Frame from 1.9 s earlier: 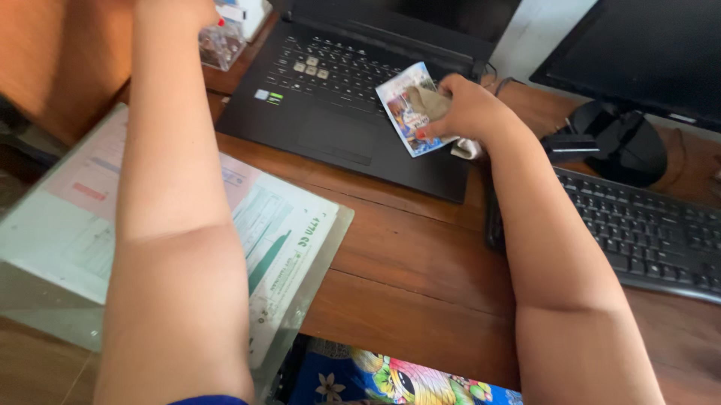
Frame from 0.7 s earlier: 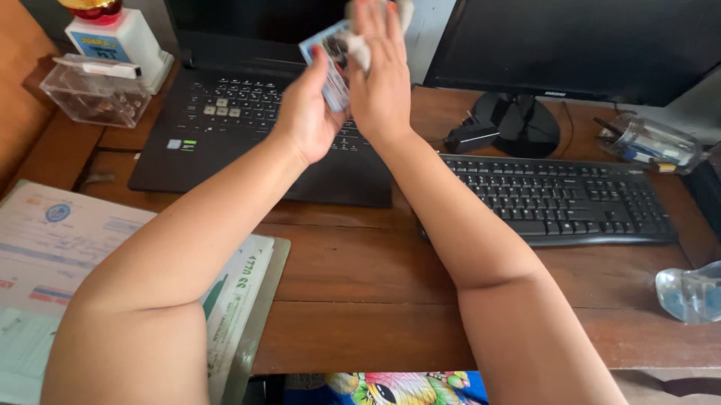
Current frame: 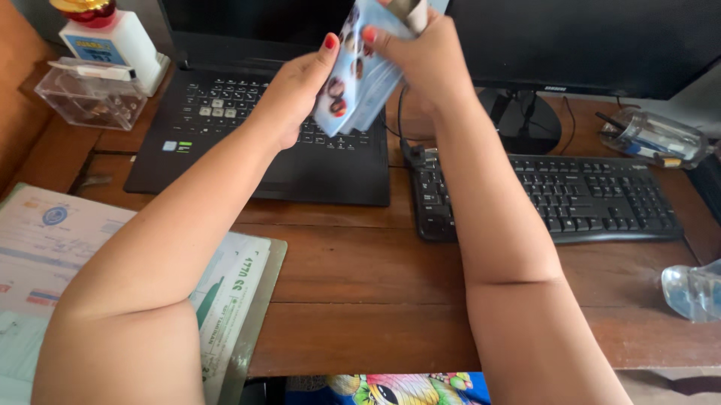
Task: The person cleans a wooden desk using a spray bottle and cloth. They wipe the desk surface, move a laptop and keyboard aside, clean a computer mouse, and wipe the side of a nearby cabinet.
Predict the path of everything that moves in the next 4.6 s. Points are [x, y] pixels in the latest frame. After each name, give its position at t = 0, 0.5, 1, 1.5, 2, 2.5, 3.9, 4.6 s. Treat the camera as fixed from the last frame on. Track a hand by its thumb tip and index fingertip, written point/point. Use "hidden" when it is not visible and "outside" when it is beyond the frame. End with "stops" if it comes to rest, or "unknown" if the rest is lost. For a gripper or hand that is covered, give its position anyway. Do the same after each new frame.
beige cleaning cloth: [412, 13] [325, 65] [334, 67] [360, 34] [327, 85] [362, 80] [315, 114] [289, 139]
folded picture brochure: [360, 70] [320, 85] [313, 68] [332, 111] [297, 56] [224, 40] [49, 174] [49, 174]
left hand: [329, 44]/[351, 77] [288, 41]/[350, 38] [293, 38]/[346, 36] [303, 49]/[349, 52] [278, 52]/[294, 62] [201, 6]/[200, 4] [152, 247]/[120, 208] [154, 243]/[122, 205]
right hand: [366, 34]/[368, 8] [332, 81]/[317, 27] [320, 67]/[323, 4] [323, 46]/[314, 6] [304, 89]/[298, 80] [378, 18]/[367, 26] [271, 89]/[289, 65] [310, 139]/[287, 123]

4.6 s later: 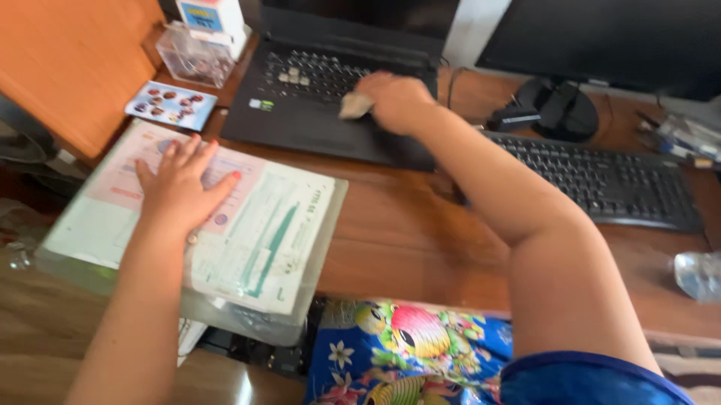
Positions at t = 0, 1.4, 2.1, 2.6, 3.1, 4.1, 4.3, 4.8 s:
beige cleaning cloth: [358, 105] [571, 270] [657, 271] [664, 272] [569, 208] [471, 224] [471, 224] [517, 193]
black power plug with cord: [465, 127] [465, 127] [450, 98] [437, 75] [449, 68] [477, 53] [459, 64] [459, 55]
black power adapter: [514, 118] [514, 118] [514, 118] [514, 118] [514, 118] [631, 128] [633, 129] [639, 132]
left hand: [236, 181]/[210, 145] [490, 216]/[497, 162] [488, 133]/[483, 95] [433, 87]/[431, 74] [451, 46]/[451, 36] [469, 73]/[468, 48] [450, 84]/[455, 53] [452, 76]/[444, 53]
right hand: [379, 106]/[358, 90] [587, 305]/[570, 279] [672, 303]/[658, 255] [677, 304]/[666, 268] [573, 197]/[542, 192] [632, 138]/[673, 122] [620, 141]/[665, 85] [560, 177]/[539, 177]

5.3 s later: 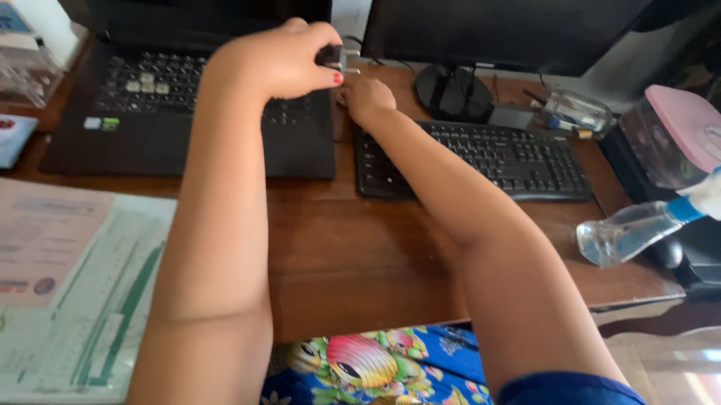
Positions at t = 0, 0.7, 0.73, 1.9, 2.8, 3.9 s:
beige cleaning cloth: [344, 94] hidden hidden [339, 137] [535, 177] [519, 216]
black power plug with cord: [338, 57] [348, 71] [346, 69] [350, 85] [337, 142] [327, 129]
left hand: [334, 80]/[329, 43] [343, 87]/[337, 58] [343, 87]/[336, 57] [343, 103]/[338, 73] [330, 166]/[338, 130] [326, 154]/[327, 123]
right hand: [344, 93]/[353, 96] [345, 90]/[345, 87] [340, 88]/[340, 84] [339, 159]/[339, 160] [563, 170]/[582, 168] [498, 234]/[497, 221]

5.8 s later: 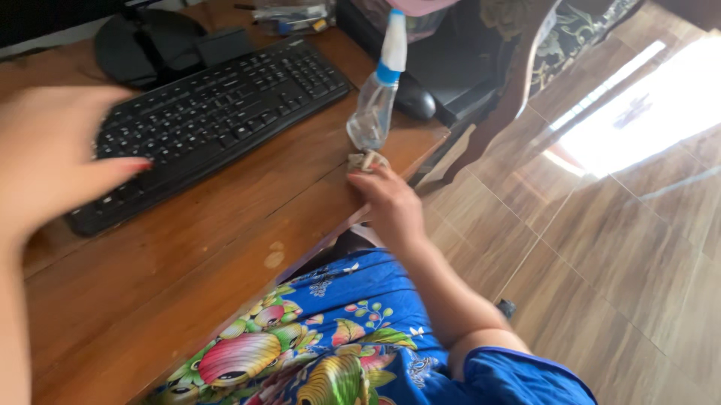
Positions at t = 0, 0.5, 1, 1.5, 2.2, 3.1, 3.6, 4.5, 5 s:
beige cleaning cloth: [366, 163] [291, 199] [291, 199] [291, 199] [291, 199] [291, 199] [291, 199] [309, 155] [269, 209]
clear spray bottle with blue collar: [379, 99] [373, 93] [167, 142] outside [108, 278] [3, 283] outside stops
black computer mouse: [415, 99] [415, 99] [367, 93] [289, 161] [336, 154] stops
clear plastic jar: [293, 13] [293, 13] [293, 13] [293, 13] [268, 2] [270, 65] [44, 264] [18, 284] [18, 284]
thin black pencil: hidden hidden hidden hidden hidden hidden hidden outside [236, 192]
left hand: [129, 164]/[96, 89] [387, 116]/[372, 78] [206, 194]/[187, 155] [105, 388]/[66, 339] [156, 286]/[75, 253] [73, 298]/outside outside outside [228, 263]/[214, 270]
right hand: [369, 197]/[353, 175] [402, 126]/[395, 110] [356, 106]/[378, 65] [284, 179]/[290, 137] [287, 18]/outside [288, 105]/[287, 33] [113, 292]/[88, 205] [291, 168]/[264, 161] [246, 212]/[217, 218]

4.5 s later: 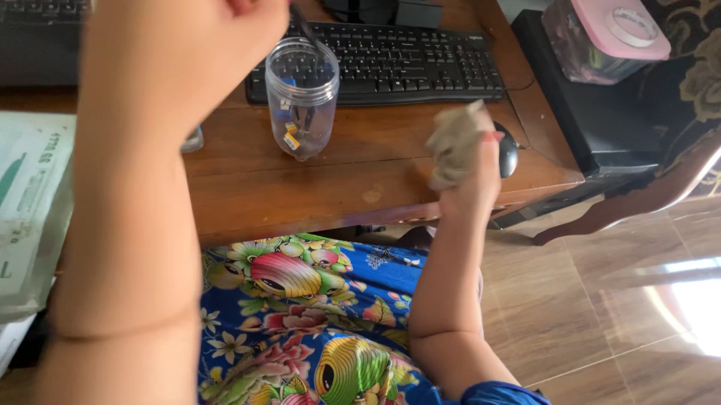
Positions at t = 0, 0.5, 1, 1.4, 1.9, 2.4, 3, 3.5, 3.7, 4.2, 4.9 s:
beige cleaning cloth: [456, 144] [404, 168] [430, 162] [423, 178] [384, 159] [438, 149] [431, 160] [401, 114] [430, 114] [431, 138] [457, 143]
thin black pencil: [306, 32] [464, 119] [419, 157] [407, 160] [422, 108] [409, 108] [458, 104] [384, 114] [387, 147] stops
left hand: [255, 16]/[247, 28] [404, 173]/[395, 170] [385, 184]/[383, 183] [389, 191]/[383, 197] [390, 168]/[382, 174] [373, 161]/[380, 188] [382, 190]/[382, 183] [293, 91]/[323, 90] [305, 109]/[337, 101] [315, 124]/[338, 102] [358, 36]/[355, 27]
right hand: [476, 131]/[455, 117] [433, 144]/[412, 137] [455, 135]/[441, 123] [463, 133]/[437, 129] [414, 142]/[387, 138] [483, 129]/[450, 107] [448, 128]/[439, 117] [396, 129]/[403, 117] [423, 116]/[426, 107] [425, 132]/[432, 121] [489, 139]/[479, 106]

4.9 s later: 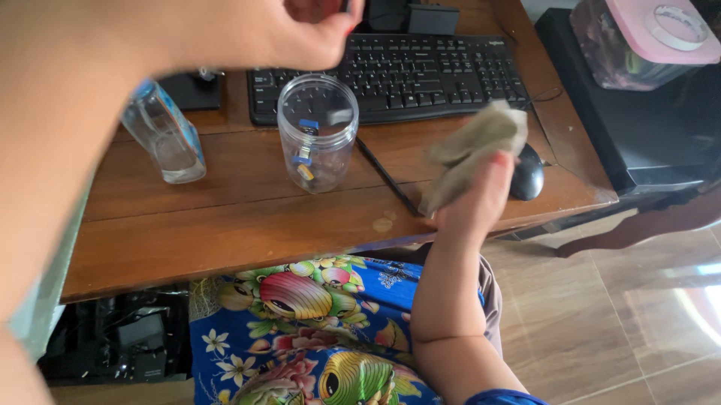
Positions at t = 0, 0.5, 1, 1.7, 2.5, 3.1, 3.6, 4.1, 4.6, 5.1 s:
beige cleaning cloth: [473, 152] [359, 170] [396, 181] [445, 161] [465, 167] [461, 154] [481, 165] [469, 143] [522, 95] [483, 128]
black pen: [344, 6] [369, 37] [406, 82] [417, 101] [406, 161] [406, 161] [406, 161] [406, 161] [406, 161] hidden
small blue and silver stapler: [306, 142] hidden hidden hidden hidden hidden [303, 123] [324, 50] [437, 183] [407, 144]
left hand: [347, 58]/[345, 47] [424, 47]/[406, 50] [422, 97]/[400, 100] [342, 98]/[330, 90] [296, 141]/[305, 127] [298, 146]/[310, 141] [286, 94]/[297, 95] [266, 55]/[287, 30] [419, 181]/[429, 129] [394, 144]/[411, 132]
right hand: [506, 158]/[495, 119] [408, 104]/[426, 59] [439, 137]/[413, 119] [441, 131]/[437, 136] [483, 143]/[464, 141] [484, 139]/[472, 134] [520, 143]/[499, 130] [527, 135]/[502, 87] [547, 126]/[495, 109] [514, 125]/[507, 79]

